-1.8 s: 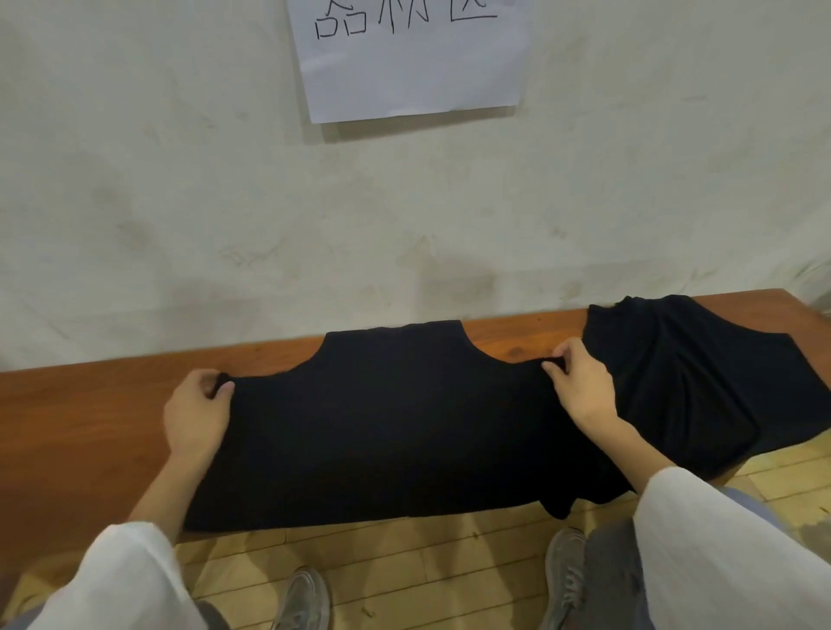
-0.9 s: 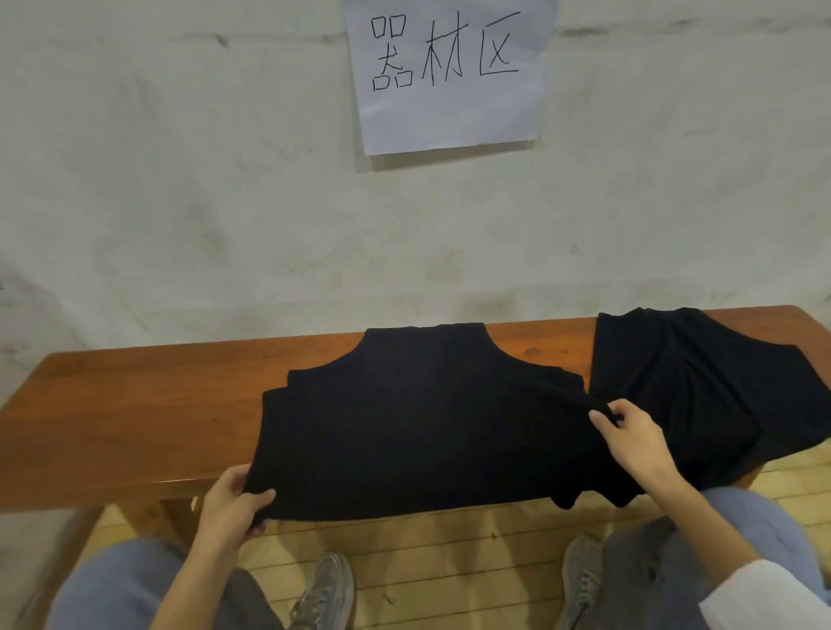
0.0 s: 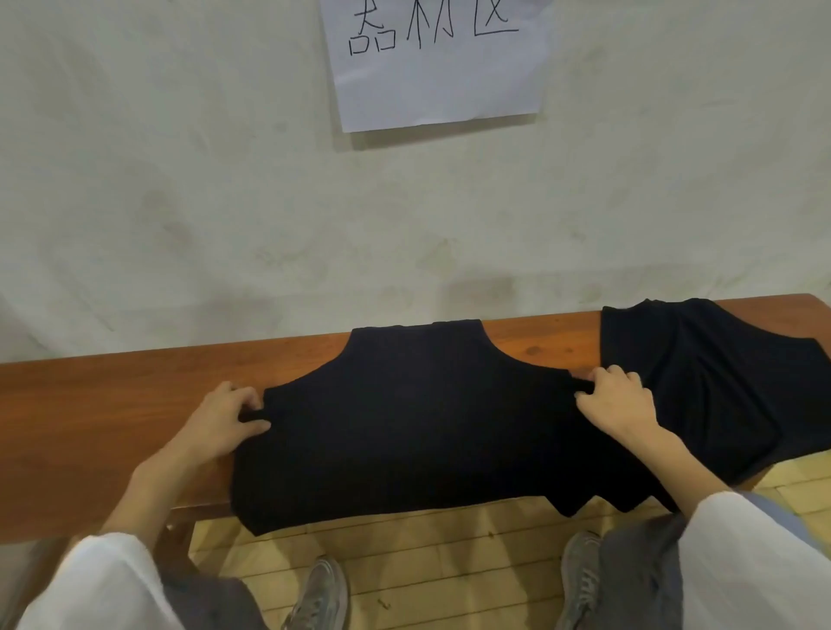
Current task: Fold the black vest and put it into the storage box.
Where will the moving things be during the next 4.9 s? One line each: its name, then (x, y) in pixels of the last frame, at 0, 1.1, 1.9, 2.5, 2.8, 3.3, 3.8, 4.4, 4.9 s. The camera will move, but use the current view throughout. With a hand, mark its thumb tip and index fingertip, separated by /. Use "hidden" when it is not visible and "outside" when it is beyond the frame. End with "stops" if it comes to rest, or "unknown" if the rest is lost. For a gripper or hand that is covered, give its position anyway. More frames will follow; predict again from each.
black vest: (415, 429) (405, 414) (410, 401) (401, 415) (398, 383) (405, 410) (400, 406) (405, 410) (408, 400)
left hand: (267, 424)/(261, 418) (284, 353)/(266, 353) (365, 263)/(367, 253) (341, 360)/(327, 338) (334, 320)/(324, 269) (309, 373)/(306, 367) (313, 326)/(315, 337) (262, 371)/(256, 365) (281, 348)/(272, 349)
right hand: (578, 388)/(588, 380) (511, 324)/(519, 324) (433, 270)/(423, 268) (443, 357)/(447, 358) (462, 294)/(458, 292) (476, 354)/(479, 353) (461, 327)/(477, 334) (527, 344)/(534, 334) (539, 331)/(550, 333)

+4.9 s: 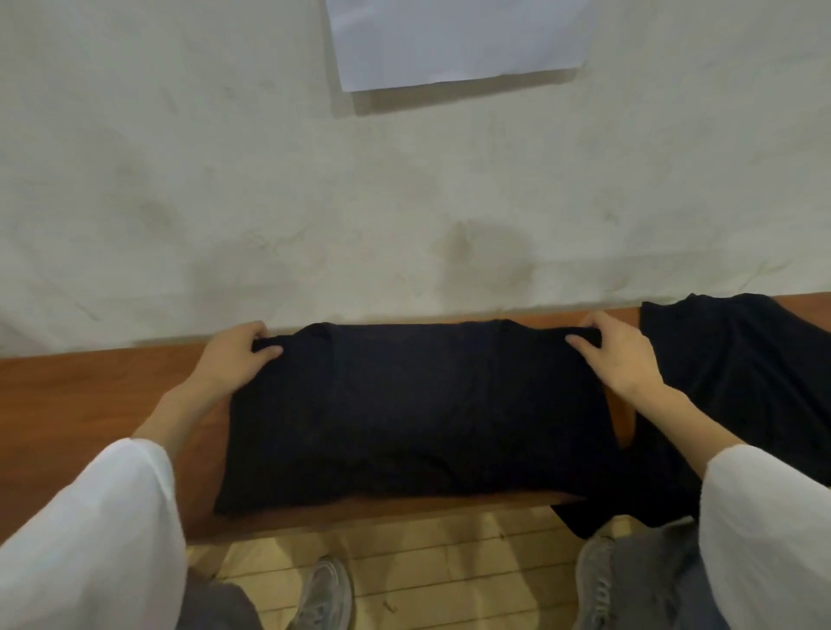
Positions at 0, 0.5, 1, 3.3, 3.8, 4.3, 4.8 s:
black vest: (418, 409) (417, 408) (419, 410) hidden (351, 410) (329, 408) (322, 417)
left hand: (275, 348)/(264, 349) (329, 417)/(314, 377) (294, 422)/(265, 388) unknown
right hand: (571, 333)/(582, 334) (515, 420)/(518, 375) (531, 417)/(544, 379) unknown

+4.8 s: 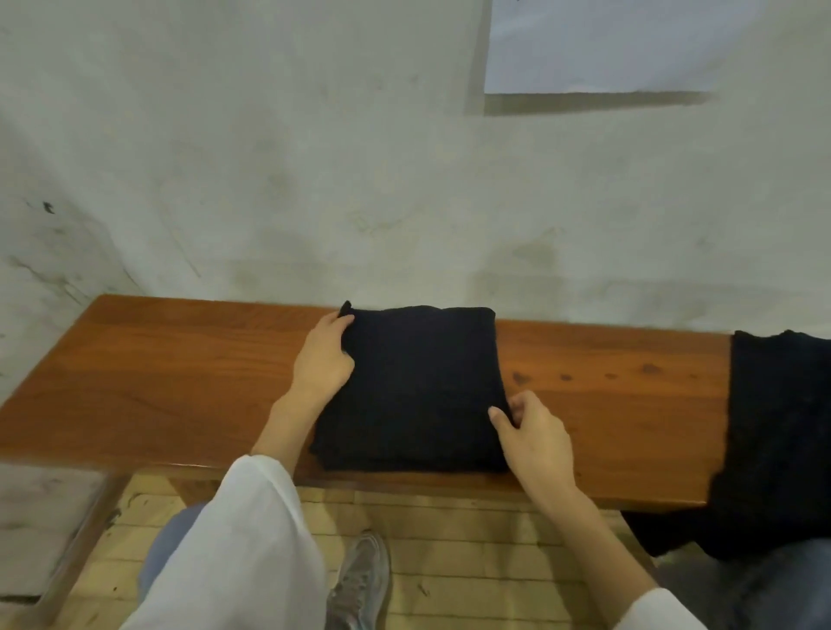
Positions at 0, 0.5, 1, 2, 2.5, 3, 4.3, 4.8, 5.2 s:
black vest: (415, 390) (409, 388) (409, 388) (413, 341) (689, 454) outside outside outside outside
left hand: (338, 354)/(347, 316) (514, 414)/(473, 385) (518, 458)/(457, 416) (497, 357)/(472, 322) (757, 362)/(764, 375) outside outside outside outside
right hand: (494, 403)/(505, 400) (455, 341)/(465, 313) (442, 332)/(455, 298) (488, 424)/(502, 441) (794, 492)/(800, 469) outside outside outside outside

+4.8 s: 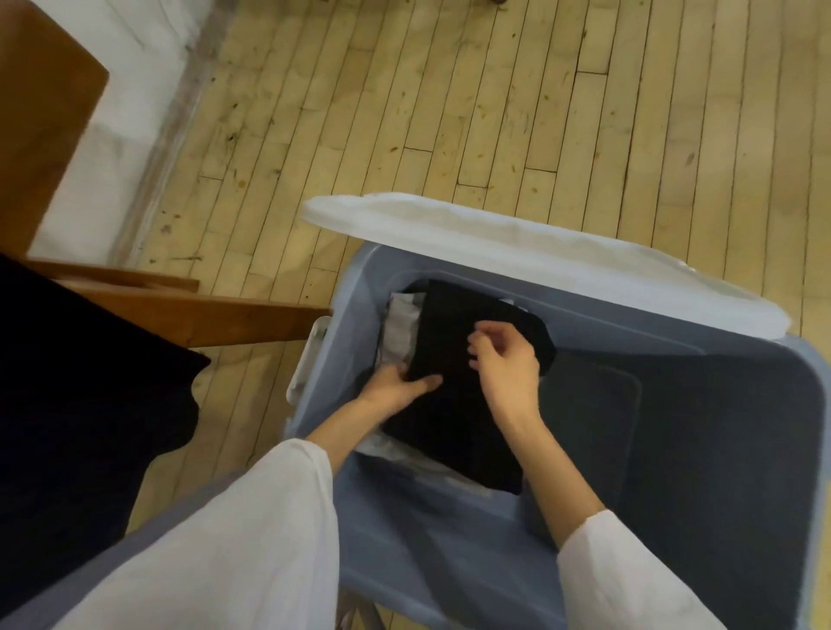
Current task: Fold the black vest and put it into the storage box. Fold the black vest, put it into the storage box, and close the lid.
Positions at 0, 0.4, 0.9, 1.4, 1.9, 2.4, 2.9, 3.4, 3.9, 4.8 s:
black vest: (461, 386) (500, 405) (511, 422) (450, 385) (438, 395) (433, 392) (424, 380) (388, 395) stops
black vest: (78, 409) (78, 409) (78, 409) (78, 409) (78, 409) (78, 409) (78, 409) (78, 409) (78, 409) outside
left hand: (442, 376)/(420, 377) (494, 415)/(487, 354) (493, 446)/(490, 392) (376, 420)/(361, 419) (393, 421)/(391, 423) (372, 423)/(353, 417) (511, 440)/(474, 390) (481, 468)/(484, 411) (19, 468)/(88, 466) outside
right hand: (478, 333)/(472, 322) (481, 328)/(508, 315) (516, 327)/(523, 319) (385, 342)/(392, 320) (483, 335)/(497, 312) (472, 320)/(494, 306) (495, 324)/(502, 306) (420, 349)/(419, 307) (41, 434)/(68, 444) outside

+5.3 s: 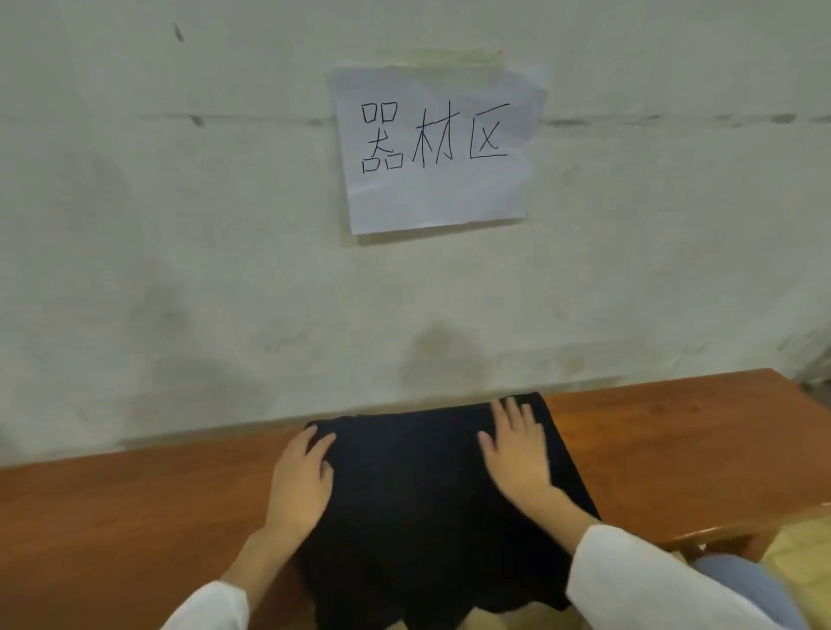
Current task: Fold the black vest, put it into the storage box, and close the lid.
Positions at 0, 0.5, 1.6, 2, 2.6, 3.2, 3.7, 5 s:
black vest: (435, 513) (428, 512) (428, 549) (429, 549) (430, 569) (415, 501) (419, 499) (423, 495)
left hand: (325, 459)/(332, 435) (325, 459)/(315, 430) outside outside outside (277, 515)/(264, 510) (253, 430)/(254, 435) (250, 564)/(248, 562)
right hand: (481, 427)/(494, 395) (528, 441)/(531, 410) (603, 610)/(595, 617) outside outside/(638, 629) (571, 466)/(578, 468) (596, 411)/(586, 407) (621, 511)/(625, 529)

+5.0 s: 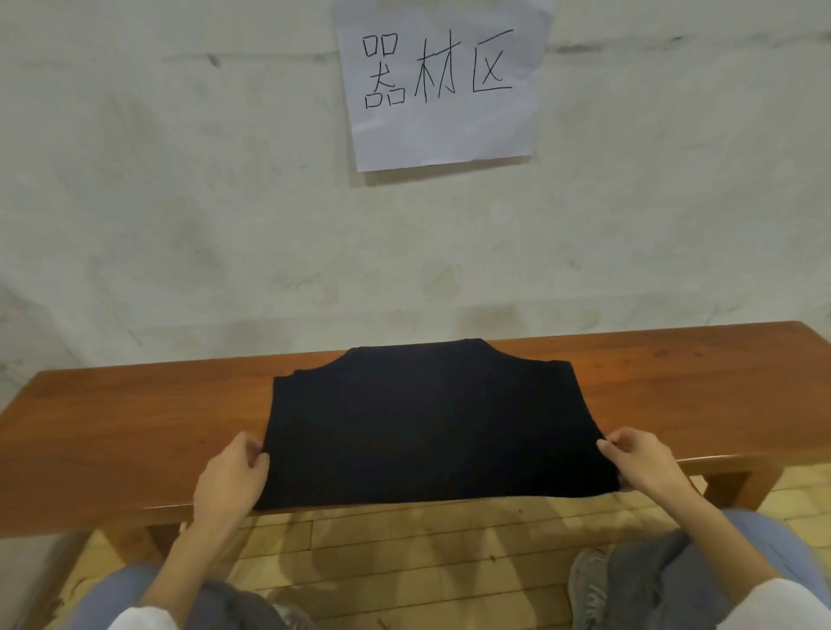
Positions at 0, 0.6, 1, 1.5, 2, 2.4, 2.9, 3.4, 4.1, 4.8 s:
black vest: (428, 429) (424, 430) (435, 436) (426, 417) (420, 366) (421, 395) (422, 395) (418, 404) (420, 396) (426, 396)
left hand: (262, 450)/(261, 449) (276, 381)/(274, 382) (366, 343)/(351, 357) (364, 336)/(384, 318) (371, 256)/(365, 236) (358, 421)/(379, 410) (330, 436)/(357, 426) (366, 336)/(359, 350) (358, 400)/(345, 410) (419, 418)/(404, 378)
right hand: (601, 436)/(604, 452) (564, 358)/(561, 359) (476, 328)/(497, 332) (450, 327)/(448, 333) (455, 238)/(459, 230) (447, 418)/(466, 373) (500, 433)/(472, 419) (462, 352)/(477, 358) (456, 393)/(477, 415) (536, 403)/(554, 396)

